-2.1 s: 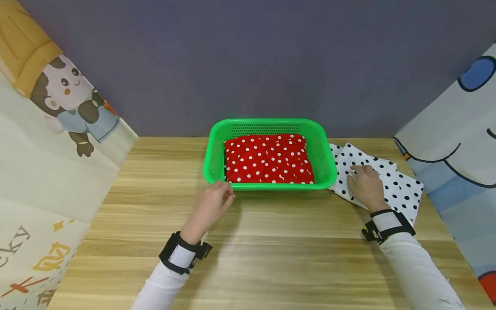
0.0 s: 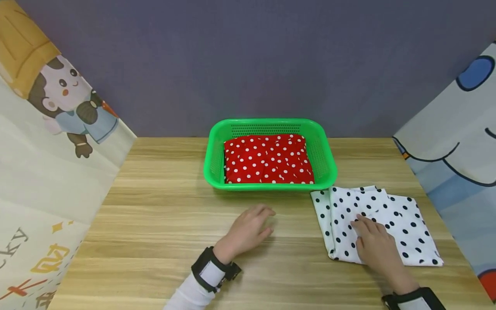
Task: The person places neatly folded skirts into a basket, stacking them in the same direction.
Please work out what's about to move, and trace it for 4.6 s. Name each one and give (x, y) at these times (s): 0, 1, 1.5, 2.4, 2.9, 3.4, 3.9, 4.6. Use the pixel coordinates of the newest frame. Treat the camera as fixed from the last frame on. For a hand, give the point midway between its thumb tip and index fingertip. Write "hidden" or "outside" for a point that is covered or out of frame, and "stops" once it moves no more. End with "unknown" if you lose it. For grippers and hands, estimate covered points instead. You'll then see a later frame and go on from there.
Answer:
folded white skirt with black polka dots: (376, 226) (337, 232) (319, 233) (285, 236) (274, 235) (265, 235) stops
left hand: (276, 223) (297, 242) (279, 241) (247, 238) (236, 237) (229, 235) (224, 219) (225, 219)
right hand: (361, 232) (319, 241) (302, 243) (321, 224) (307, 227) (300, 227) (309, 218) (310, 218)

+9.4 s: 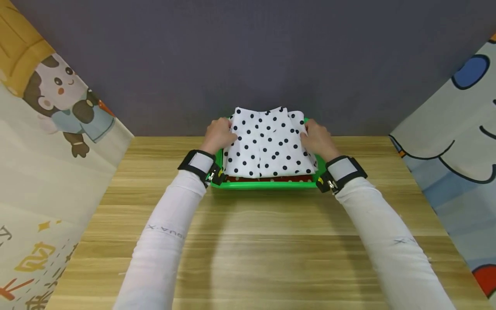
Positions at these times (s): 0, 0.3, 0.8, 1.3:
folded white skirt with black polka dots: (269, 144) (268, 148) (269, 155) (269, 156)
right hand: (308, 130) (305, 135) (303, 139) (303, 144)

